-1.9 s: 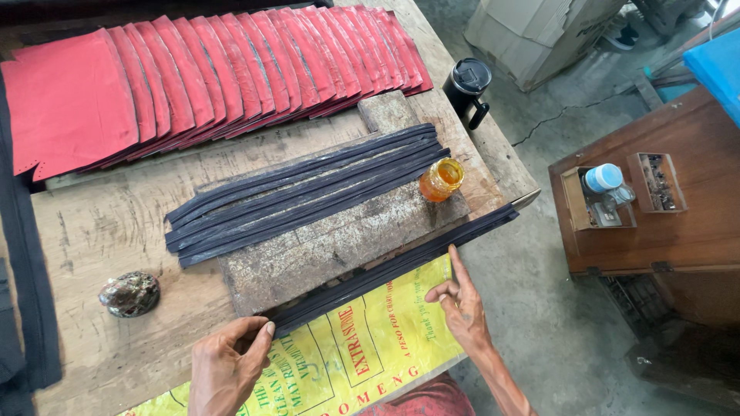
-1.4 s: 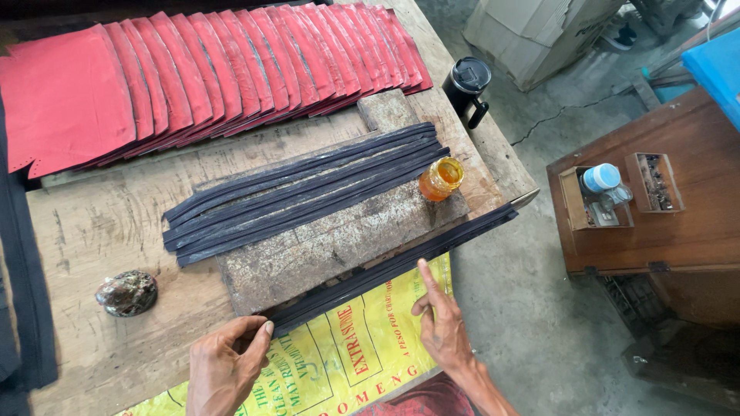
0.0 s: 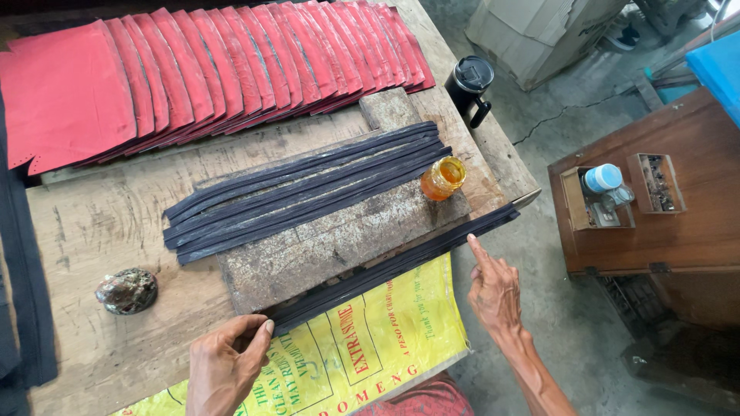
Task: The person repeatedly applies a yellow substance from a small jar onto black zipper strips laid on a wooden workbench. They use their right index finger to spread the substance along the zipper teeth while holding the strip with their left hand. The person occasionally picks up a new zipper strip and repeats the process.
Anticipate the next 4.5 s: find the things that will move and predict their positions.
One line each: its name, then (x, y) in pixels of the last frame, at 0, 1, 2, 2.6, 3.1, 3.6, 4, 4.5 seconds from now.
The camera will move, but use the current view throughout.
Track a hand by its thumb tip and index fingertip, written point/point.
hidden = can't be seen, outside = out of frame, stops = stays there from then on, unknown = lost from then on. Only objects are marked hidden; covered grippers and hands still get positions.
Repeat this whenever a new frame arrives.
right hand: (482, 276)/(471, 238) (491, 195)/(462, 177) (453, 273)/(445, 254) (403, 323)/(411, 264) (376, 340)/(354, 294) (425, 310)/(409, 267) (408, 326)/(382, 283) (427, 307)/(413, 267)

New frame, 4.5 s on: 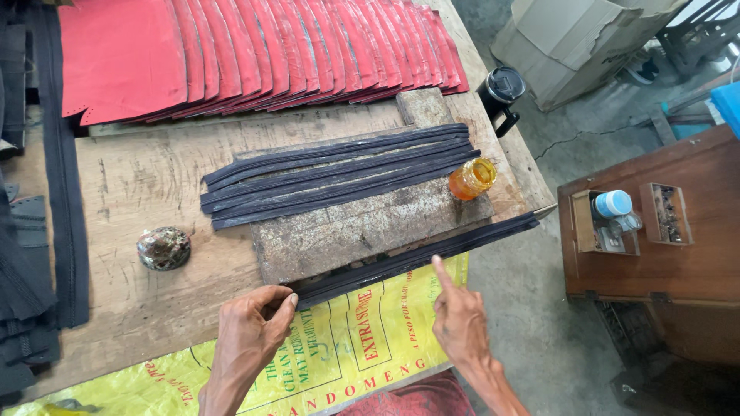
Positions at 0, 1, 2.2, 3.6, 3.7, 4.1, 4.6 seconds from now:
right hand: (447, 302)/(438, 261) (515, 199)/(497, 186) (343, 370)/(363, 295) (338, 362)/(311, 308) (344, 360)/(313, 307) (373, 343)/(352, 290) (371, 340)/(353, 291)

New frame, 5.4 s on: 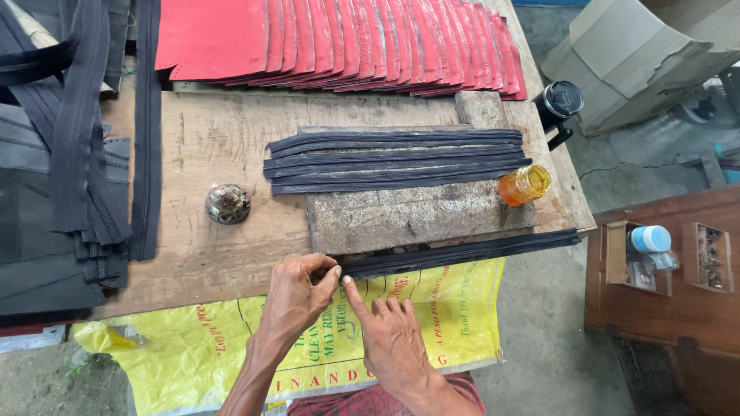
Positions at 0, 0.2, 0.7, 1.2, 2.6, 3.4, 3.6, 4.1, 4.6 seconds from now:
black zipper strip: (456, 254) (454, 254) (456, 254) (456, 255) (462, 256) (598, 354) (590, 275) (470, 261) (473, 254)
left hand: (337, 269)/(335, 266) (337, 269)/(335, 266) (337, 271)/(334, 269) (338, 269)/(335, 268) (349, 277)/(345, 271) (604, 369)/(561, 202) (506, 333)/(534, 253) (357, 295)/(369, 256) (371, 274)/(371, 238)
right hand: (376, 334)/(353, 279) (405, 325)/(383, 274) (453, 316)/(449, 265) (448, 321)/(443, 270) (518, 243)/(534, 194) (657, 320)/(699, 258) (670, 250)/(702, 217) (590, 236)/(617, 210) (588, 237)/(611, 218)

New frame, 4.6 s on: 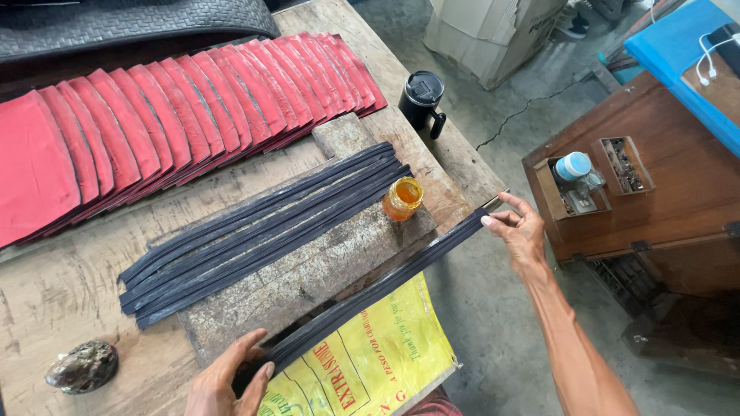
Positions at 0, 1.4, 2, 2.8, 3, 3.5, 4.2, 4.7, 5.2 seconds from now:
black zipper strip: (377, 291) (367, 294) (369, 294) (365, 296) (363, 298) (359, 301) stops
left hand: (271, 365)/(260, 325) (264, 360)/(246, 344) (264, 363)/(247, 350) (261, 367)/(244, 352) (260, 370)/(244, 352) (257, 372)/(239, 357) (252, 372)/(235, 361) (253, 373)/(238, 363) (254, 373)/(233, 368)
right hand: (484, 223)/(499, 195) (473, 228)/(497, 205) (455, 242)/(497, 209) (408, 280)/(468, 212) (413, 275)/(472, 211) (376, 297)/(399, 257) (337, 352)/(317, 332) (300, 388)/(268, 375) (432, 214)/(403, 200)

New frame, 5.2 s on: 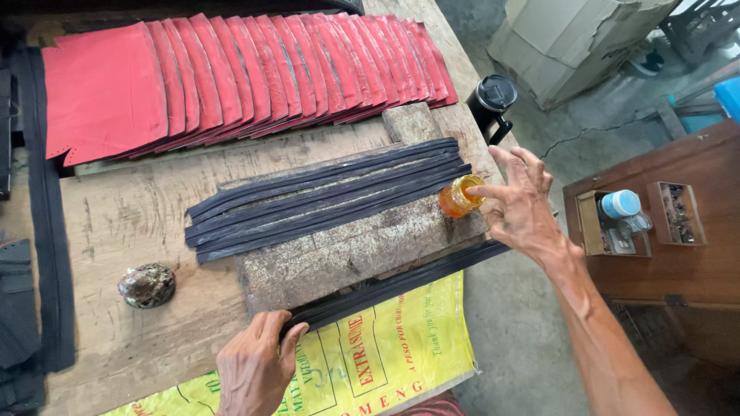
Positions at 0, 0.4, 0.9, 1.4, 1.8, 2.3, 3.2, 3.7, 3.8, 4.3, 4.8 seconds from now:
right hand: (497, 213)/(472, 193) (506, 197)/(478, 182) (642, 212)/(651, 201) (529, 284)/(534, 236) (526, 285)/(529, 235) (509, 296)/(490, 252) (539, 277)/(532, 235) (541, 268)/(535, 231) (532, 271)/(522, 236) (504, 283)/(490, 251) (535, 233)/(508, 211)

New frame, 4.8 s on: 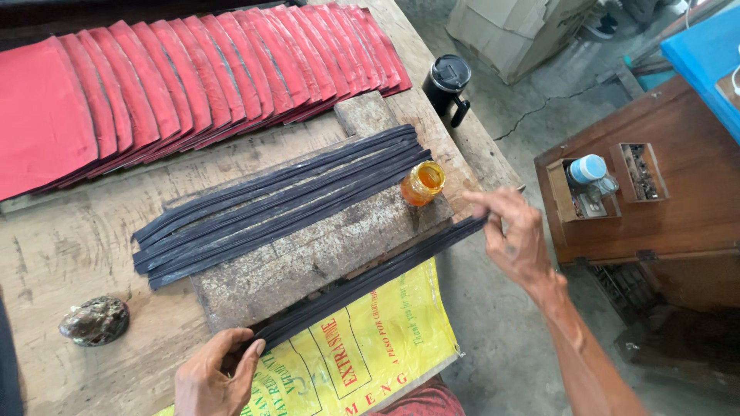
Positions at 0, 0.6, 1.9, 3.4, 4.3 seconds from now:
right hand: (495, 218)/(466, 197) (470, 185)/(439, 168) (443, 299)/(451, 246) (471, 280)/(453, 245) (446, 298)/(422, 262)

